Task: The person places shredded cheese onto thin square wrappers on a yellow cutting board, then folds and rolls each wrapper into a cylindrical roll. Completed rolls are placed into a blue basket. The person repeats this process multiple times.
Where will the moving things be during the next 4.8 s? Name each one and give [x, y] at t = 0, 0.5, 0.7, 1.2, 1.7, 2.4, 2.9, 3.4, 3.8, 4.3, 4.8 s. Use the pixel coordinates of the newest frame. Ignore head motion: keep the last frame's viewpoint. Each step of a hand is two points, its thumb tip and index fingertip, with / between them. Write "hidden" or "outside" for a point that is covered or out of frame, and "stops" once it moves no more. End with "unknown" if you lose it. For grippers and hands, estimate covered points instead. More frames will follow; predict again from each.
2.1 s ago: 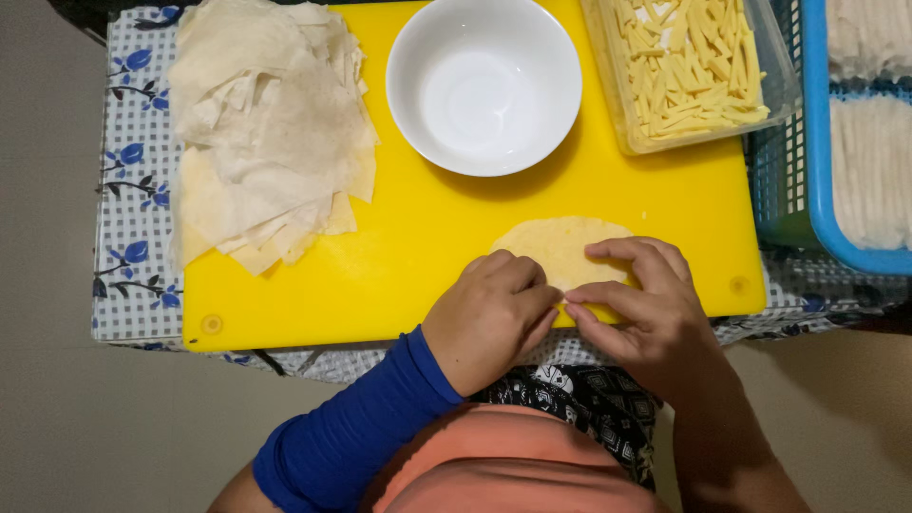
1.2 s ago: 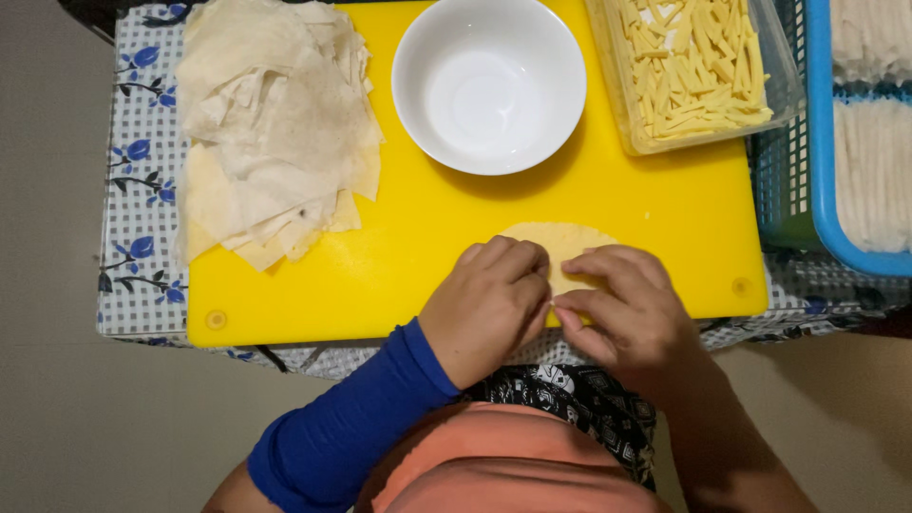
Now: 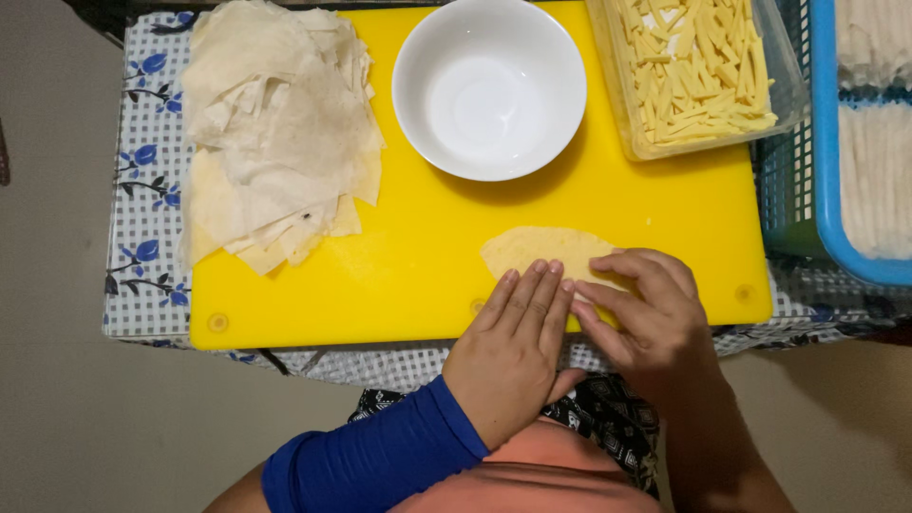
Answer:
thin spring roll wrapper: [553, 259] [557, 259] [558, 256] [568, 250] [537, 273] [532, 287] [536, 287] [527, 284] [528, 286] [532, 289] [550, 279]
left hand: [577, 375]/[563, 279] [600, 369]/[566, 253] [605, 366]/[569, 242] [615, 363]/[574, 226] [548, 365]/[538, 294] [544, 374]/[533, 286] [544, 374]/[534, 286] [531, 360]/[525, 290] [535, 358]/[527, 290] [537, 361]/[532, 294] [588, 385]/[565, 261]
right hand: [580, 307]/[584, 284] [612, 292]/[617, 266] [592, 291]/[598, 269] [588, 285]/[589, 260] [548, 312]/[548, 291] [535, 240]/[550, 173] [421, 178]/[474, 137] [536, 357]/[522, 253] [561, 399]/[557, 294] [543, 367]/[538, 262] [687, 341]/[624, 240]

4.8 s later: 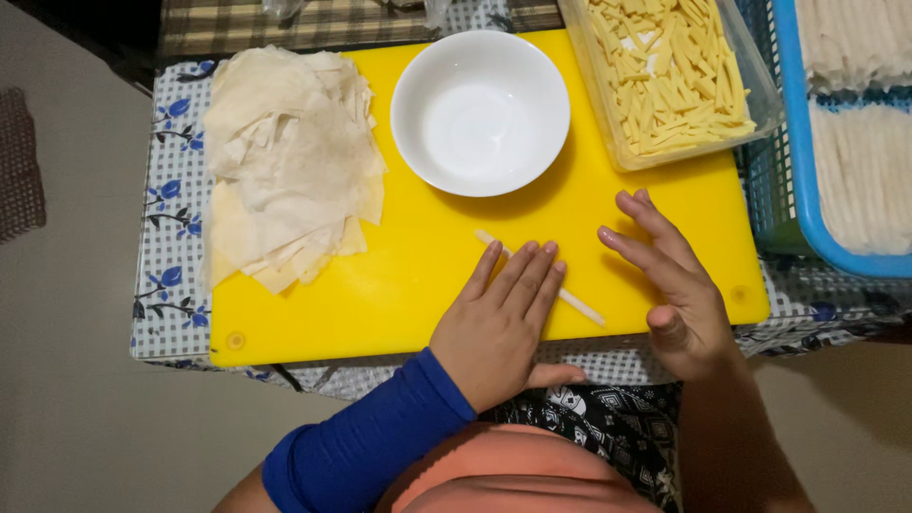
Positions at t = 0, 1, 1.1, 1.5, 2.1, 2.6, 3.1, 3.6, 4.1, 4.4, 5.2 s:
thin spring roll wrapper: [542, 278] [583, 259] [576, 255] [581, 250] [578, 260] [879, 107] [858, 156] hidden hidden hidden hidden
left hand: [584, 378]/[554, 260] [569, 250]/[596, 180] [558, 233]/[581, 175] [549, 263]/[578, 216] [546, 274]/[555, 254] [566, 276]/[589, 196] [565, 267]/[591, 190] [556, 260]/[576, 198] [292, 106]/[281, 66] [262, 66]/[261, 50] [298, 172]/[289, 141]
right hand: [663, 318]/[606, 236] [601, 272]/[610, 228] [596, 272]/[605, 227] [588, 262]/[594, 218] [589, 276]/[594, 249] [907, 147]/outside [859, 181]/[869, 183] [858, 147]/[876, 127] [644, 241]/[648, 218] [651, 238]/[652, 215] [652, 241]/[655, 219]

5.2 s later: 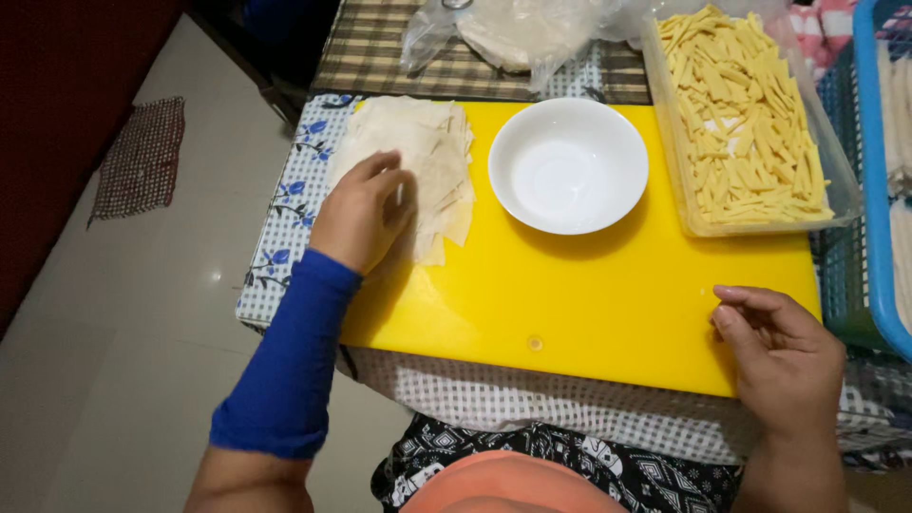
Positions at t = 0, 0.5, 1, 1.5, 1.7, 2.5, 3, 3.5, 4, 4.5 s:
thin spring roll wrapper: [399, 174] [396, 183] [394, 182] [396, 179] [386, 209] [597, 324] [604, 285] stops
left hand: [406, 205]/[404, 179] [413, 217]/[404, 209] [432, 206]/[426, 201] [385, 164]/[379, 167] [350, 172]/[342, 175] [529, 317]/[531, 304] [521, 310]/[523, 277] [527, 307]/[527, 274] [537, 317]/[539, 283] [542, 322]/[543, 292]
right hand: [723, 314]/[727, 293] [722, 314]/[722, 299] [719, 316]/[724, 294] [720, 319]/[722, 297] [716, 324]/[723, 303] [653, 330]/[674, 287] [759, 189]/[764, 166] [755, 43]/[765, 24] [691, 21]/outside [691, 22]/[669, 1]

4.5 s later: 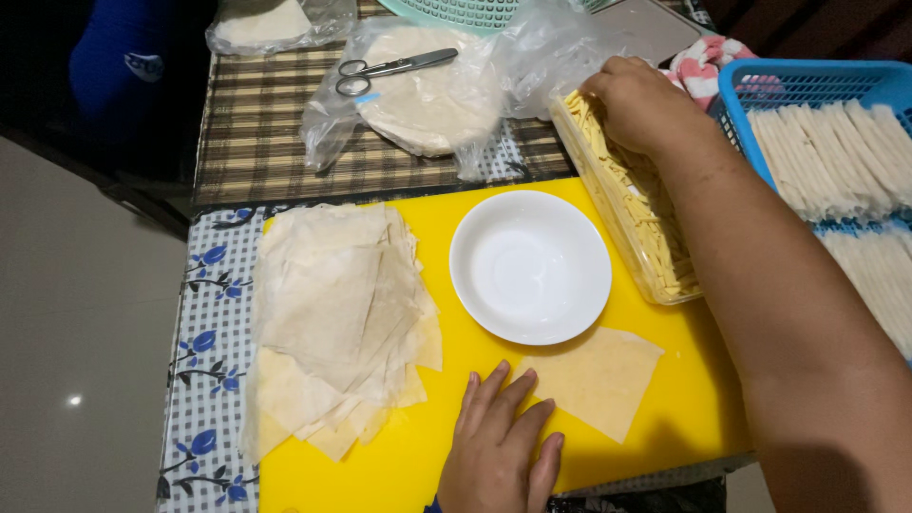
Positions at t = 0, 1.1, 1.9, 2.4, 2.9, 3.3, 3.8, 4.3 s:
small bunch of cheese strips: hidden hidden hidden hidden hidden [588, 114] [637, 119] [739, 354]
right hand: [608, 112]/[584, 92] [619, 106]/[604, 88] [595, 118]/[589, 86] [597, 121]/[575, 83] [597, 113]/[581, 98] [597, 117]/[588, 103] [648, 113]/[643, 96] [759, 356]/[750, 333]

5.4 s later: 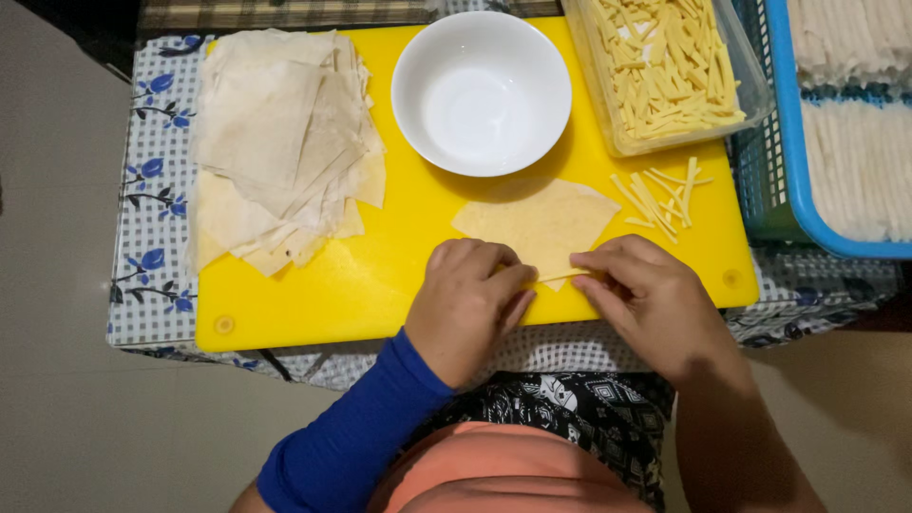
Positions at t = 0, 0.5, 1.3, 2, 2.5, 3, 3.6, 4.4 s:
left hand: [526, 297]/[529, 278] [548, 291]/[545, 278] [545, 294]/[549, 272] [544, 301]/[543, 290] [545, 293]/[536, 289] [540, 316]/[548, 267] [581, 352]/[558, 268] [611, 329]/[566, 212]
right hand: [581, 285]/[577, 260] [568, 281]/[567, 260] [568, 290]/[567, 270] [567, 292]/[572, 269] [559, 293]/[558, 271] [555, 300]/[559, 278] [580, 296]/[582, 268] [598, 277]/[603, 248]

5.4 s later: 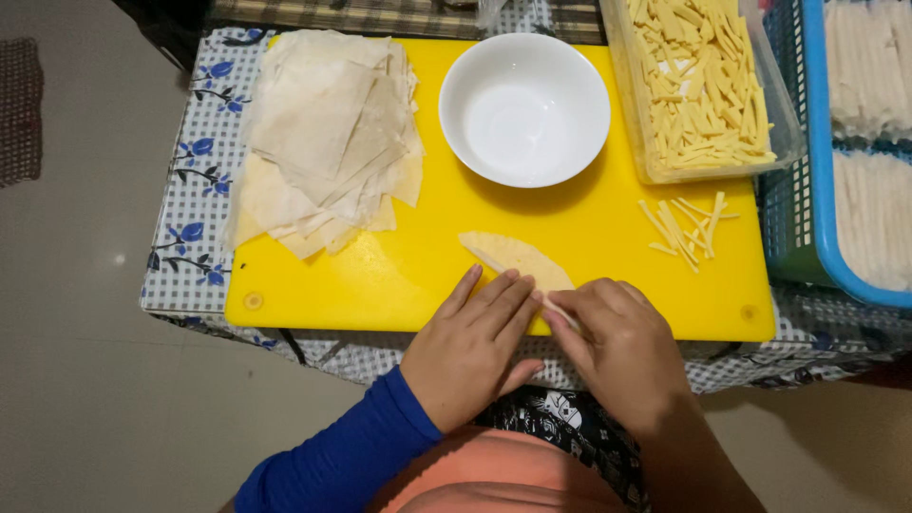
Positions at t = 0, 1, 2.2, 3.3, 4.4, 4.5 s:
thin spring roll wrapper: [527, 274] [537, 284] [533, 271] [545, 264] [583, 258] [588, 259]
left hand: [535, 368]/[533, 295] [544, 377]/[544, 279] [545, 345]/[536, 276] [568, 357]/[557, 254] [579, 311]/[594, 196] [571, 286]/[603, 198]
right hand: [550, 318]/[554, 298] [458, 184]/[503, 145] [553, 356]/[538, 260] [644, 331]/[609, 237] [589, 270]/[611, 228] [599, 272]/[627, 233]

